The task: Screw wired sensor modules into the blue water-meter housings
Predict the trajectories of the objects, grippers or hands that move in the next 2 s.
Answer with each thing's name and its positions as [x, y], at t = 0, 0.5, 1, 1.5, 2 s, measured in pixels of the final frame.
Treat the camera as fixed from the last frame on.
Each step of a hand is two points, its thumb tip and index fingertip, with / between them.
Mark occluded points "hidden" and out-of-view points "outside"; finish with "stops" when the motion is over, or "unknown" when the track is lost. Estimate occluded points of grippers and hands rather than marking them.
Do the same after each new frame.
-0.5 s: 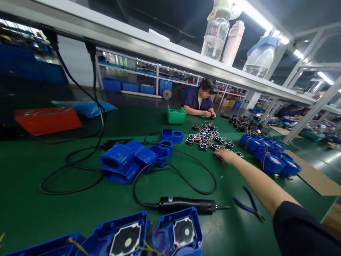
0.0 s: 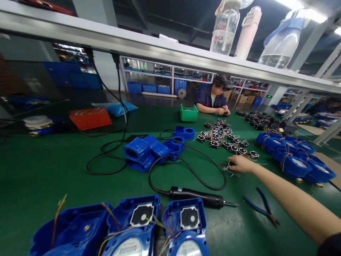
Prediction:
black and white wired sensor module: [232, 166] outside outside outside outside
right hand: [229, 166]/[228, 161] outside outside outside outside

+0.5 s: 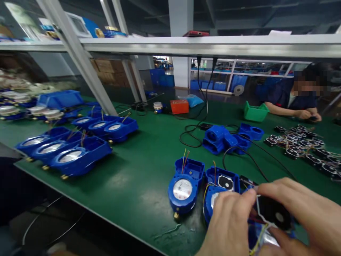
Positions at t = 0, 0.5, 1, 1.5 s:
black and white wired sensor module: [273, 212] [191, 168] stops
left hand: outside/[254, 197] [168, 192]/[176, 189] [169, 186]/[174, 186] [172, 192]/[178, 186]
right hand: [276, 232]/[257, 201] [192, 173]/[190, 163] [189, 174]/[187, 166] [192, 175]/[189, 167]

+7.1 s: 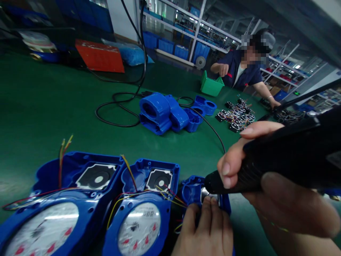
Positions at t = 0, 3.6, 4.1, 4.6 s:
black and white wired sensor module: [208, 194] [224, 188] [222, 196] [223, 194]
left hand: [227, 229]/[224, 213] [238, 250]/[224, 221] outside/[227, 221] [241, 254]/[226, 222]

